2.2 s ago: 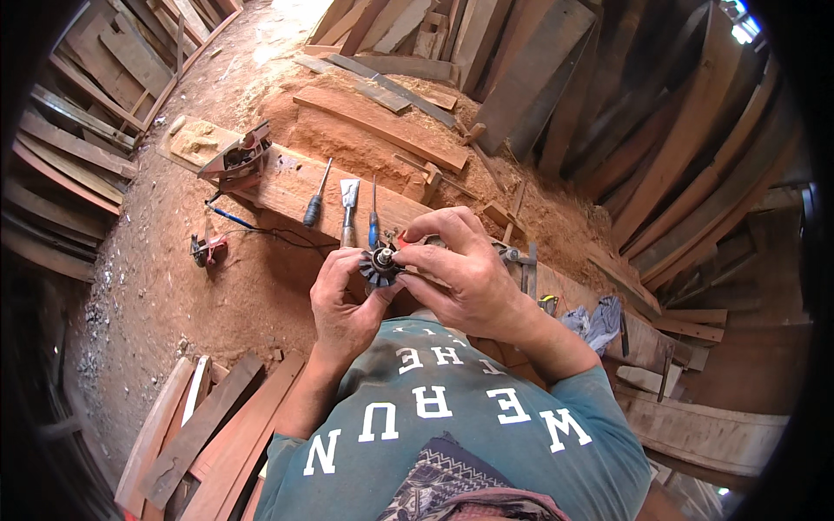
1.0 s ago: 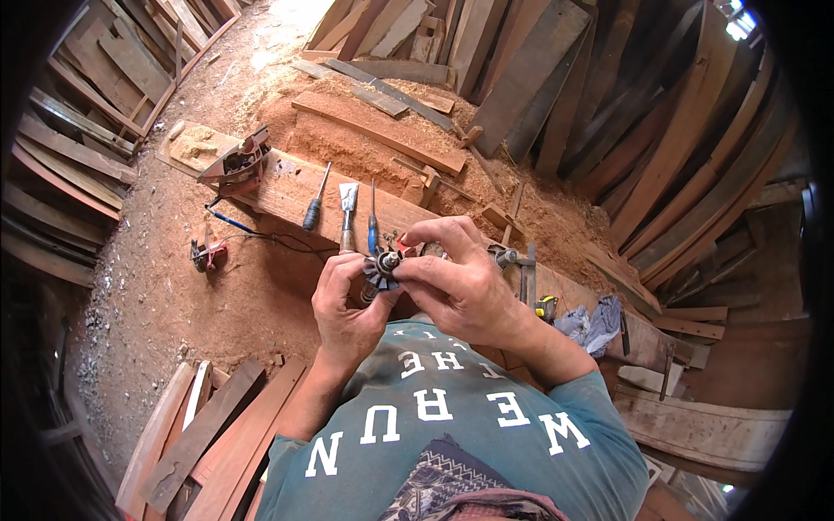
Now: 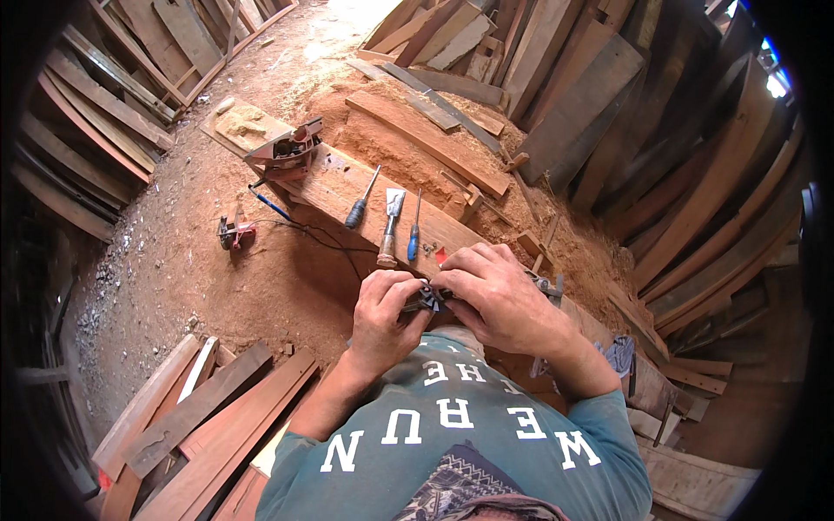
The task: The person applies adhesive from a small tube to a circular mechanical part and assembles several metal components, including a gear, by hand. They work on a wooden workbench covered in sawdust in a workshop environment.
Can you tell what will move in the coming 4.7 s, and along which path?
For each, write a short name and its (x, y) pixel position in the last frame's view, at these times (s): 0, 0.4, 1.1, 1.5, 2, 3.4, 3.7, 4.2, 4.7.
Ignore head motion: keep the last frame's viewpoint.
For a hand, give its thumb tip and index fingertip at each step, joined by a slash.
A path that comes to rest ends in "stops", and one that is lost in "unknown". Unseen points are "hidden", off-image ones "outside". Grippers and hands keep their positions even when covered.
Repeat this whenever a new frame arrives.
motor rotor with black finned fan: (427, 297) (427, 307) (456, 349) (446, 354) (325, 317) (344, 254) (343, 247) (347, 248) (348, 241)
left hand: (425, 307)/(422, 285) (421, 318)/(420, 296) (445, 360)/(447, 338) (435, 365)/(437, 345) (325, 326)/(318, 304) (335, 269)/(339, 245) (336, 261)/(342, 236) (340, 261)/(346, 235) (348, 262)/(348, 237)
right hand: (446, 306)/(442, 283) (445, 314)/(447, 292) (470, 355)/(474, 335) (460, 360)/(464, 343) (335, 324)/(334, 304) (348, 265)/(357, 248) (346, 256)/(358, 238) (350, 255)/(362, 238) (389, 241)/(405, 236)

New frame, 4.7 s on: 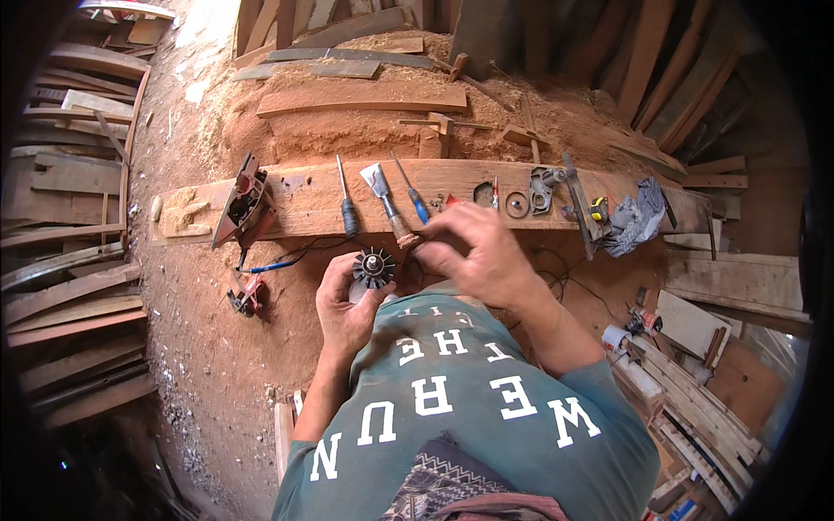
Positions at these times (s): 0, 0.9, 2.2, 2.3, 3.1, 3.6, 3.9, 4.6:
motor rotor with black finned fan: (374, 267) (373, 255) (395, 238) (392, 239) (386, 247) (393, 249) (394, 250) (383, 247)
small blue-grey nozzle bottle: (568, 214) (568, 214) (458, 225) (444, 230) (422, 246) (427, 243) (427, 241) (420, 246)
left hand: (388, 286)/(372, 263) (390, 273)/(379, 248) (411, 258)/(400, 235) (406, 258)/(394, 234) (402, 265)/(387, 240) (406, 264)/(392, 235) (406, 265)/(393, 233) (403, 266)/(389, 242)
right hand: (422, 251)/(431, 233) (477, 287)/(479, 294) (475, 235)/(469, 211) (467, 239)/(457, 216) (449, 248)/(438, 233) (455, 241)/(446, 229) stops

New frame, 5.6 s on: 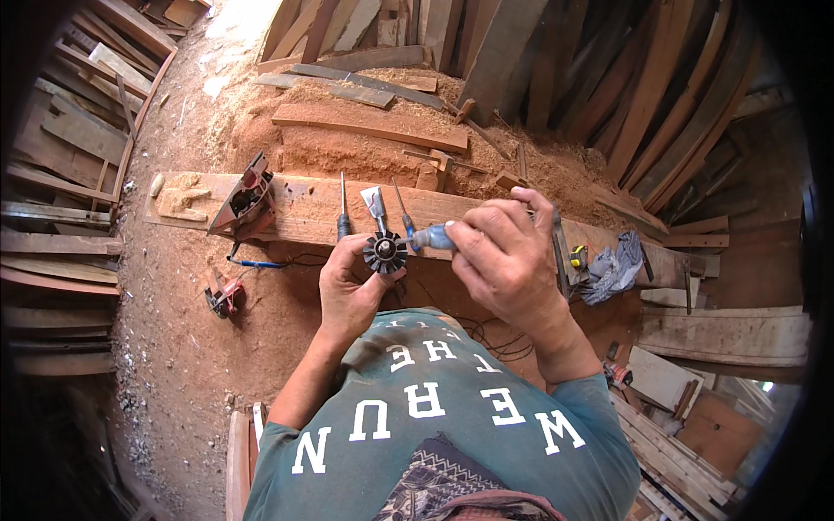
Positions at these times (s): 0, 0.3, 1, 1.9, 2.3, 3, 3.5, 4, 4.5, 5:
motor rotor with black finned fan: (384, 251) (392, 261) (394, 262) (332, 260) (348, 264) (381, 261) (416, 256) (400, 253) (257, 278) (180, 235)
small blue-grey nozzle bottle: (431, 237) (428, 235) (409, 239) (542, 252) stops
left hand: (401, 271)/(384, 247) (402, 277)/(397, 248) (401, 282)/(400, 256) (347, 269)/(334, 249) (363, 276)/(351, 256) (395, 271)/(383, 247) (422, 264)/(415, 246) (408, 256)/(395, 239) (275, 272)/(256, 265) (194, 233)/(185, 229)
right hand: (457, 250)/(452, 231) (454, 241)/(449, 228) (446, 249)/(437, 234) (532, 251)/(538, 250) (535, 259)/(539, 263) (517, 264)/(521, 264) (425, 269)/(431, 244) (420, 267)/(423, 245) (435, 341)/(442, 347) (404, 326)/(405, 325)

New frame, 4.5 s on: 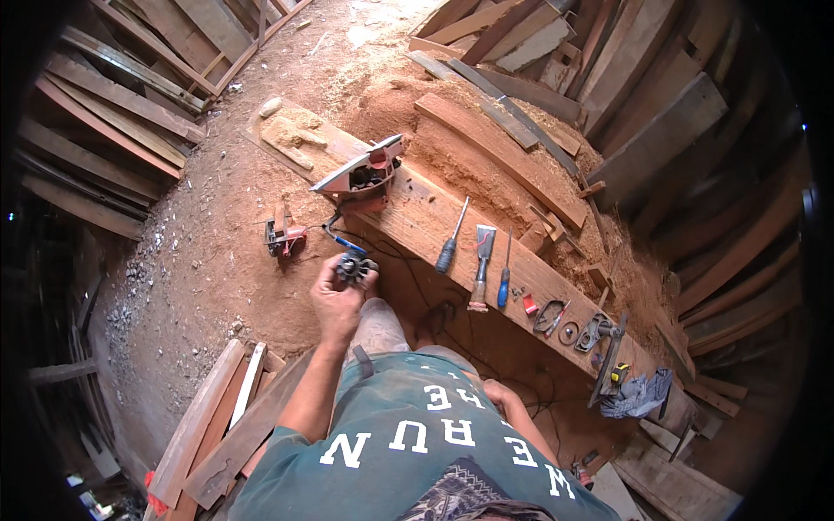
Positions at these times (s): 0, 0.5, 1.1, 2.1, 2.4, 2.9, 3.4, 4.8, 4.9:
motor rotor with black finned fan: (352, 268) (271, 165) (441, 208) (550, 274) stops
left hand: (375, 273)/(357, 255) (301, 186)/(292, 176) (434, 219)/(428, 179) (529, 269)/(536, 243) (529, 270)/(539, 245) (528, 272)/(538, 247) (522, 273)/(524, 264) (523, 281)/(526, 271) (522, 281)/(526, 269)
right hand: (466, 385)/(466, 392) (447, 359)/(448, 359) (418, 382)/(420, 381) (423, 429)/(422, 427) (425, 429)/(425, 427) (433, 426)/(431, 425) (435, 425)/(434, 423) (423, 419)/(422, 419) (423, 418)/(421, 418)

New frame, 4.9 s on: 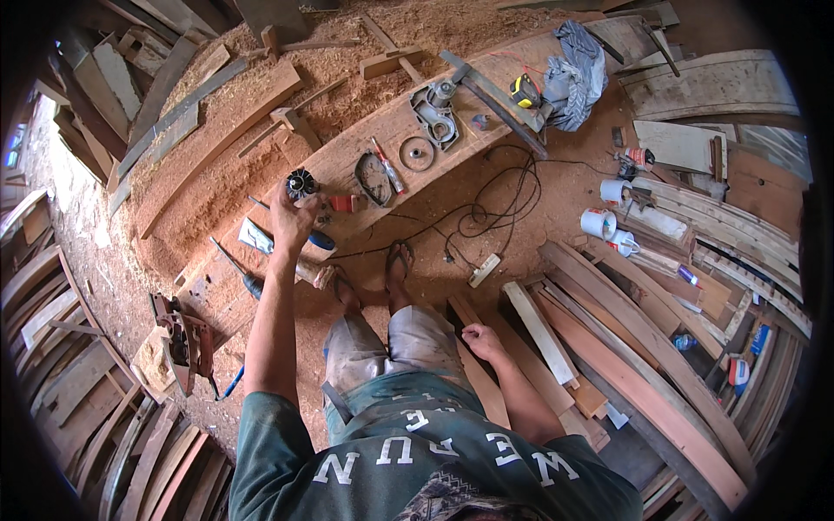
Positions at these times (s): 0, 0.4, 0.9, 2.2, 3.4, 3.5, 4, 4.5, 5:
silver metal bearing housing: (437, 113) (437, 113) (434, 110) (422, 282) (324, 434) (323, 436) (320, 427) (302, 446) (319, 424)
left hand: (321, 196)/(310, 184) (292, 246)/(270, 225) (314, 348)/(294, 330) (377, 263)/(390, 226) (292, 423)/(314, 361) (290, 425)/(312, 364) (280, 434)/(304, 372) (271, 431)/(294, 373) (286, 407)/(304, 352)
right hand: (460, 335)/(461, 333) (450, 342)/(452, 339) (442, 113)/(458, 69) (450, 279)/(440, 230) (330, 440)/(289, 444) (327, 442)/(290, 449) (318, 466)/(315, 469) (304, 464)/(293, 475) (313, 435)/(285, 427)

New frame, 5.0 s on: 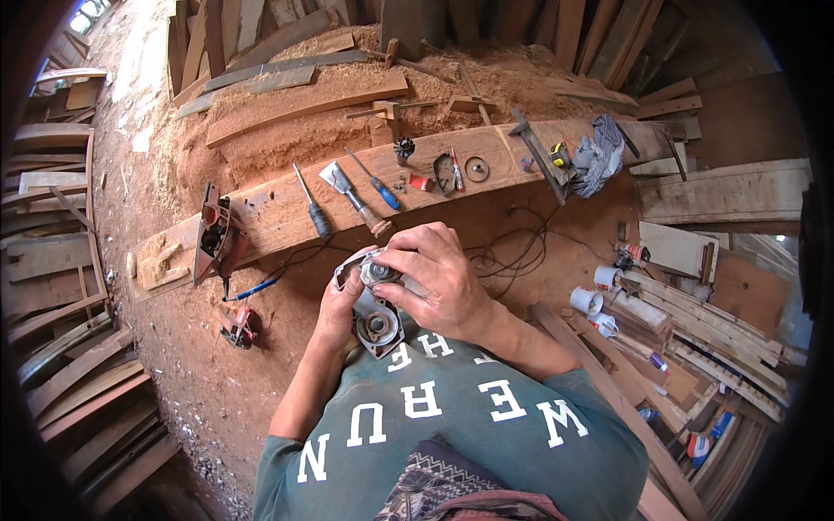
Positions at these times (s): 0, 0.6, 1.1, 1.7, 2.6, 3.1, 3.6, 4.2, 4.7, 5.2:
silver metal bearing housing: (373, 302) (392, 295) (384, 330) (401, 321) (416, 305) (429, 308) stops
slim red and white tube with thin tip: (456, 171) (456, 171) (456, 171) (454, 174) (470, 217) (469, 261) (483, 265) stops
left hand: (356, 272)/(375, 249) (363, 274)/(383, 258) (351, 319)/(367, 294) (373, 312)/(380, 283) (387, 288)/(396, 254) (405, 290)/(407, 260) (411, 289)/(402, 266) (406, 292)/(402, 265) (410, 294)/(402, 266) (412, 297)/(406, 267)
right hand: (382, 291)/(379, 258) (470, 207)/(471, 207) (468, 163)/(470, 161) (445, 155)/(453, 156) (470, 215)/(460, 214) (473, 263)/(456, 256) (481, 265)/(466, 260) (474, 268)/(461, 262) (474, 268)/(462, 255) (486, 266)/(470, 258)

